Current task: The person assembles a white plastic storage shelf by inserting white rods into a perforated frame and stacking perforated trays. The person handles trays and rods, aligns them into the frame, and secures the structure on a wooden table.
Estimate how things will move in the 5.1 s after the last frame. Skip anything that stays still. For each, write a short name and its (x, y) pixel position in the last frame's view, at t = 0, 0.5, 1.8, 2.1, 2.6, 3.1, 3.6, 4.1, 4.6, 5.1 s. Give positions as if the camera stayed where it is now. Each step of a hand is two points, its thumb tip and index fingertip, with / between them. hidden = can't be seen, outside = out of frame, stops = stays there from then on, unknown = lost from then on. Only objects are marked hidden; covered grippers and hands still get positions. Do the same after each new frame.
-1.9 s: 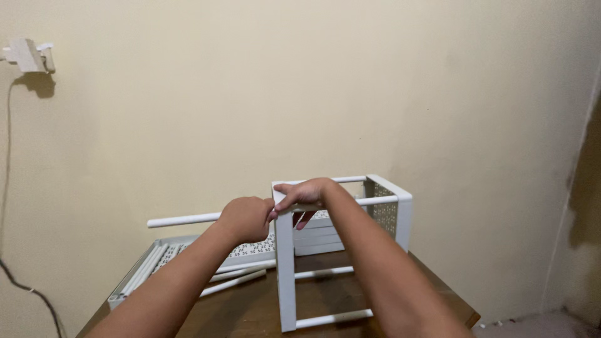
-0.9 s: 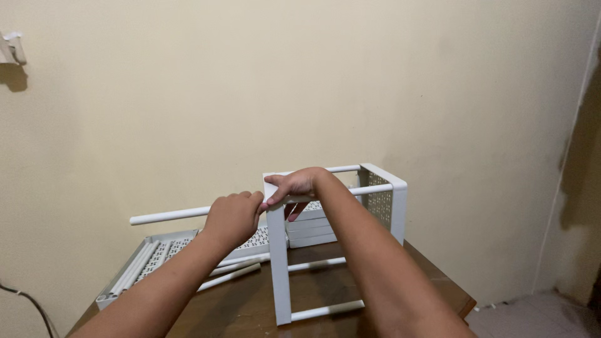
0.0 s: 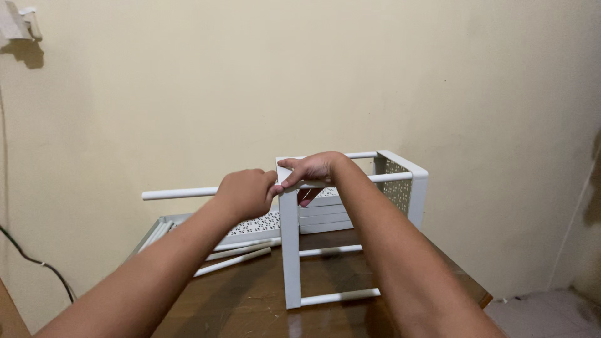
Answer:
white plastic rod: (209, 192) (206, 192) (208, 185) (208, 184) (209, 184) (205, 188) (236, 195) (216, 279) (214, 283) (217, 286)
left hand: (277, 189)/(269, 191) (276, 193)/(265, 190) (278, 188)/(272, 190) (280, 187)/(272, 196) (281, 186)/(275, 188) (281, 185)/(273, 192) (284, 184)/(274, 202) (278, 272)/(273, 269) (277, 293)/(277, 280) (223, 286)/(202, 272)
right hand: (283, 186)/(282, 162) (283, 186)/(282, 162) (285, 184)/(285, 162) (285, 184)/(285, 163) (284, 182)/(286, 163) (284, 180)/(287, 164) (282, 180)/(284, 167) (277, 191)/(291, 181) (258, 309)/(248, 289) (273, 316)/(261, 301)

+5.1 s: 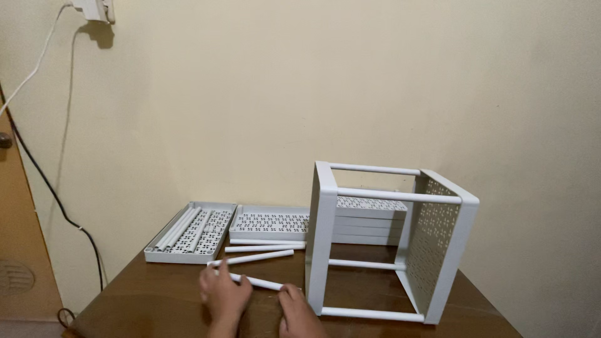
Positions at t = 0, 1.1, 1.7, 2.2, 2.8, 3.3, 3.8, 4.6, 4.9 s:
white plastic rod: (255, 282) (269, 274) (267, 258) stops
left hand: (246, 278)/(228, 261) (233, 276)/(223, 267) (231, 277)/(225, 267) (241, 279)/(234, 267) (254, 271)/(253, 265) (347, 222)/(352, 188) (359, 203)/(365, 191) (359, 206)/(360, 205) (352, 189)/(349, 180)
right hand: (290, 317)/(280, 300) (272, 301)/(280, 286) (270, 299)/(275, 279) (267, 306)/(267, 289) (331, 245)/(327, 235) (364, 218)/(370, 192) (372, 201)/(378, 196) (376, 204)/(379, 198) (367, 205)/(376, 194)

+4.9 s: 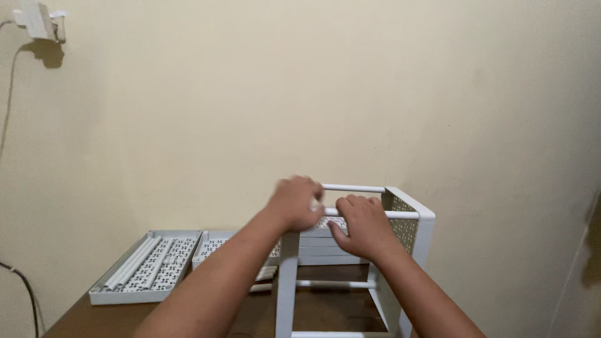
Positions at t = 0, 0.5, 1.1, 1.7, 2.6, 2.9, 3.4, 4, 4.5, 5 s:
left hand: (318, 209)/(316, 200) (297, 195)/(279, 191) (295, 195)/(290, 198) stops
right hand: (333, 224)/(342, 213) (306, 209)/(319, 212) (301, 202)/(325, 217) (303, 212)/(311, 210) (304, 216)/(310, 214) (305, 215)/(315, 214) (308, 213)/(320, 211) (305, 208)/(326, 213) (307, 215)/(314, 212) (306, 208)/(319, 216)

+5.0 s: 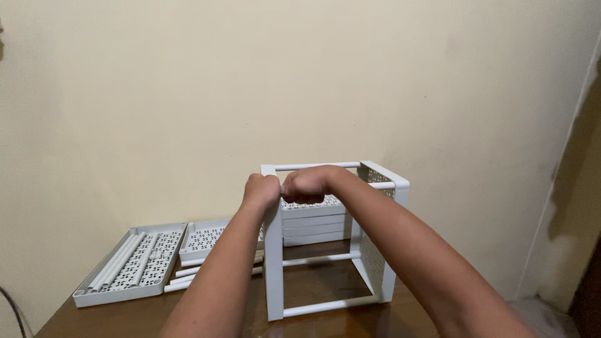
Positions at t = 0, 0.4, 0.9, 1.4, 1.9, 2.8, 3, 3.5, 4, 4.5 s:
white plastic shelf frame: (332, 239) (328, 239) (330, 239) (331, 240) (330, 238) (329, 237) (330, 238) (331, 233) (333, 223) (340, 260)
left hand: (271, 182)/(268, 185) (268, 182)/(268, 186) (269, 183)/(268, 186) (269, 182)/(268, 184) (266, 184)/(268, 186) (262, 184)/(263, 186) (262, 184)/(264, 186) (269, 180)/(273, 191) (281, 232)/(275, 225) (284, 295)/(277, 283)
right hand: (283, 192)/(297, 198) (285, 198)/(290, 197) (281, 195)/(285, 198) (281, 194)/(294, 205) (280, 195)/(291, 203) (295, 179)/(303, 180) (288, 194)/(297, 195) (279, 218)/(294, 218) (288, 269)/(291, 263) (289, 335)/(296, 325)

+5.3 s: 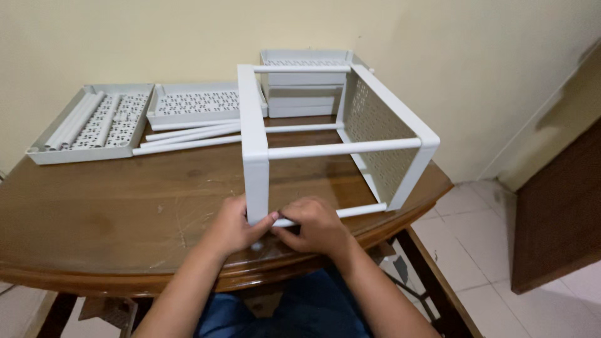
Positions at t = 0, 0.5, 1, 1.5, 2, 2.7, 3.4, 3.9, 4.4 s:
left hand: (275, 217)/(270, 210) (270, 212)/(263, 194) (263, 198)/(239, 172) (264, 165)/(262, 149) (258, 161)/(259, 151) (263, 164)/(256, 151) (267, 173)/(256, 149) (262, 172)/(253, 149) (260, 170)/(250, 148)
right hand: (274, 232)/(281, 222) (279, 223)/(284, 210) (287, 212)/(290, 197) (268, 170)/(274, 159) (270, 169)/(285, 164) (258, 163)/(276, 173) (265, 169)/(282, 162) (263, 162)/(278, 179) (264, 165)/(284, 174)

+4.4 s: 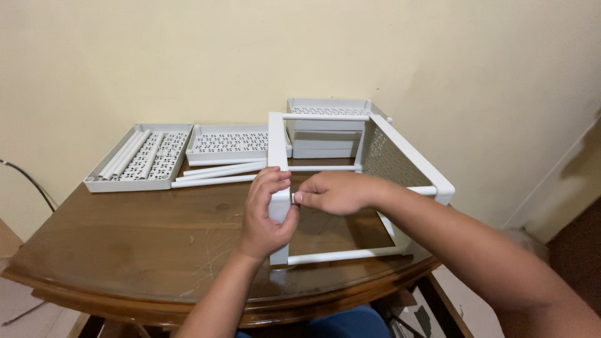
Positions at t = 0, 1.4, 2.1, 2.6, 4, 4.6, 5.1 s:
white plastic shelf frame: (347, 188) (358, 173) (356, 152) (358, 153) (355, 165) stops
left hand: (292, 203)/(286, 183) (295, 229)/(292, 212) (292, 235)/(288, 232) (287, 234)/(275, 204) (296, 86)/(293, 68) (291, 83)/(288, 71) (295, 84)/(290, 73)
right hand: (296, 199)/(312, 208) (326, 239)/(346, 236) (324, 253)/(341, 247) (320, 249)/(330, 244) (308, 119)/(314, 108) (306, 109)/(320, 107) (302, 100)/(314, 114)

